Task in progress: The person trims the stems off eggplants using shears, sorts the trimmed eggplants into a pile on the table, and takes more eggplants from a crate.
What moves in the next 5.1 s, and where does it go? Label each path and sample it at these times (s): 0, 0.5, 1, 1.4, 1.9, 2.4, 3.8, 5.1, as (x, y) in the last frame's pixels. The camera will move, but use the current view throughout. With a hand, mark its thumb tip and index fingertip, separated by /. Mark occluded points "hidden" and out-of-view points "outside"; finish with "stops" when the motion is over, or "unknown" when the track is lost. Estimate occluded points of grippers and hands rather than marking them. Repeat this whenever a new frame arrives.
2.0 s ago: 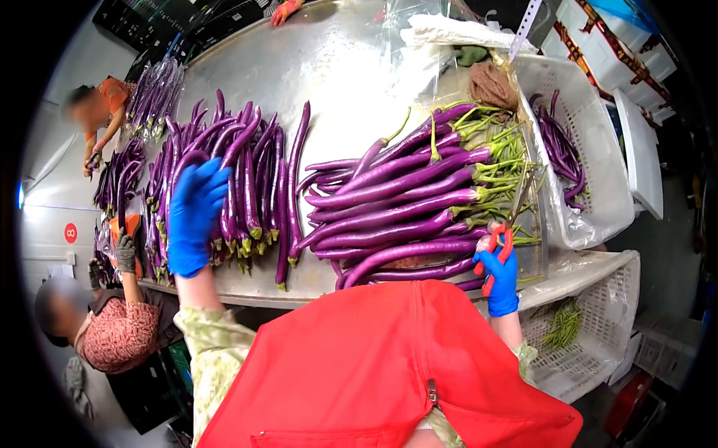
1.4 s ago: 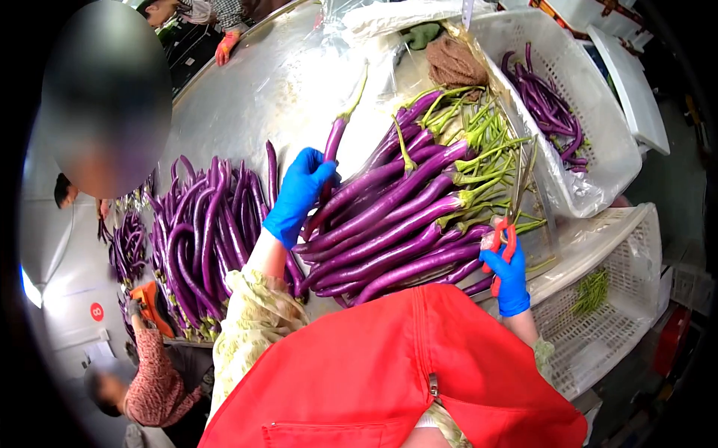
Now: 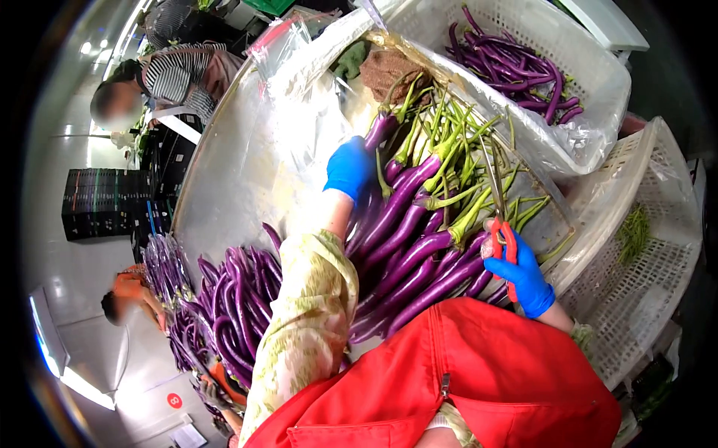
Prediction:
red-handled shears: (500, 220) (472, 249) (483, 301) (513, 304) (502, 300) (520, 287) (504, 308) (477, 279)
bunch of long purple eggplants: (365, 162) (266, 262) (334, 360) (374, 368) (377, 364) (396, 347) (397, 353) (201, 348)
left hand: (370, 147)/(362, 149) (274, 248)/(271, 226) (341, 378)/(350, 333) (387, 376)/(409, 331) (375, 361)/(407, 337) (409, 347)/(434, 317) (419, 367)/(426, 341) (194, 365)/(202, 359)
right hand: (489, 262)/(490, 223) (475, 294)/(470, 248) (498, 325)/(485, 290) (520, 327)/(518, 299) (513, 327)/(509, 296) (520, 325)/(523, 282) (517, 348)/(503, 316) (478, 316)/(467, 279)

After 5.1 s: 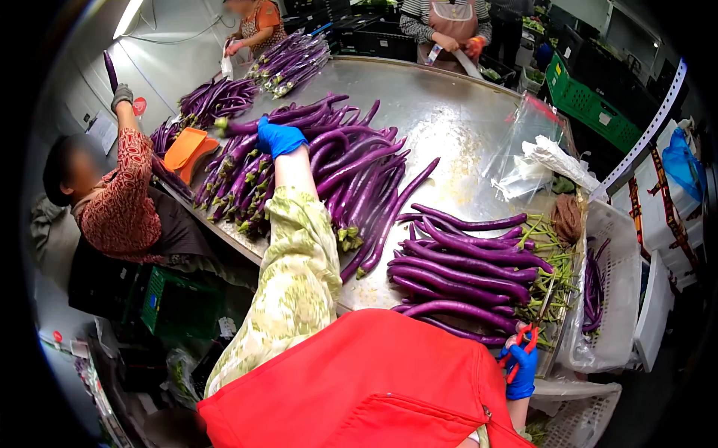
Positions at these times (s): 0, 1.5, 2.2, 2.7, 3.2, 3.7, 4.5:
red-handled shears: (533, 327) (537, 324) (540, 322) (542, 320) (544, 322) (545, 313) (539, 325)
bunch of long purple eggplants: hidden hidden (493, 245) (505, 245) (503, 229) (504, 245) (504, 274)
left hand: (264, 114)/(266, 123) (406, 146)/(407, 131) (517, 250)/(505, 256) (506, 262)/(517, 247) (500, 244)/(513, 212) unknown
right hand: (513, 346)/(520, 325) (514, 338)/(527, 321) (520, 335)/(530, 318) (524, 335)/(531, 321) (523, 342)/(540, 321) (526, 340)/(545, 315) (522, 347)/(538, 327)

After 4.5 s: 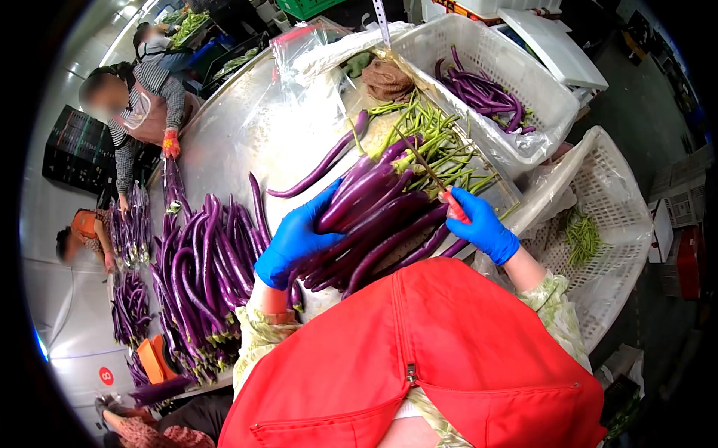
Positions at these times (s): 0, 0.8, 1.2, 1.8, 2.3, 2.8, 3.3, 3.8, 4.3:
red-handled shears: (442, 190) (438, 195) (440, 201) (463, 190) (443, 185) (450, 188) (453, 177) (456, 169) (456, 169)
bunch of long purple eggplants: (346, 207) (339, 209) (334, 217) (286, 213) (156, 277) (161, 256) hidden hidden hidden
pair of long purple eggplants: hidden hidden hidden hidden (338, 158) (338, 158) (339, 164) (342, 168) (318, 167)
left hand: (341, 238)/(339, 184) (341, 241)/(338, 188) (336, 235)/(335, 184) (298, 230)/(272, 180) (138, 293)/(139, 278) (160, 269)/(162, 249) (361, 151)/(369, 127) (363, 154)/(364, 128) (330, 145)/(322, 143)
right hand: (449, 224)/(445, 192) (443, 230)/(435, 201) (452, 234)/(443, 199) (456, 214)/(453, 187) (440, 217)/(435, 189) (444, 216)/(442, 186) (439, 207)/(442, 181) (444, 198)/(446, 175) (444, 199)/(447, 176)

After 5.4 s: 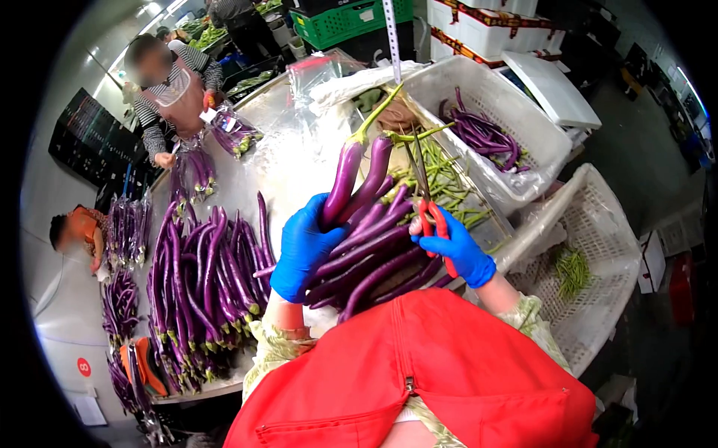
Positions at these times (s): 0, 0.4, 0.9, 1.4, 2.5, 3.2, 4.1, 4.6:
red-handled shears: (427, 199) (433, 219) (444, 247) (443, 244) (449, 225) (444, 222) (443, 216) (444, 208)
pair of long purple eggplants: (340, 205) (360, 238) (339, 253) (339, 256) (241, 264) (272, 226) stops
pair of long purple eggplants: hidden hidden hidden hidden (342, 227) (342, 227) (345, 212) (343, 225)
left hand: (346, 225)/(333, 197) (366, 262)/(355, 232) (344, 255)/(345, 237) (362, 259)/(358, 252) (249, 278)/(254, 277) (292, 259)/(287, 253) (352, 225)/(349, 202) (343, 235)/(345, 207)
right hand: (424, 241)/(418, 204) (424, 251)/(423, 223) (456, 289)/(442, 260) (448, 269)/(443, 242) (442, 256)/(442, 228) (434, 251)/(438, 225) (433, 246)/(432, 222) (441, 242)/(438, 216)

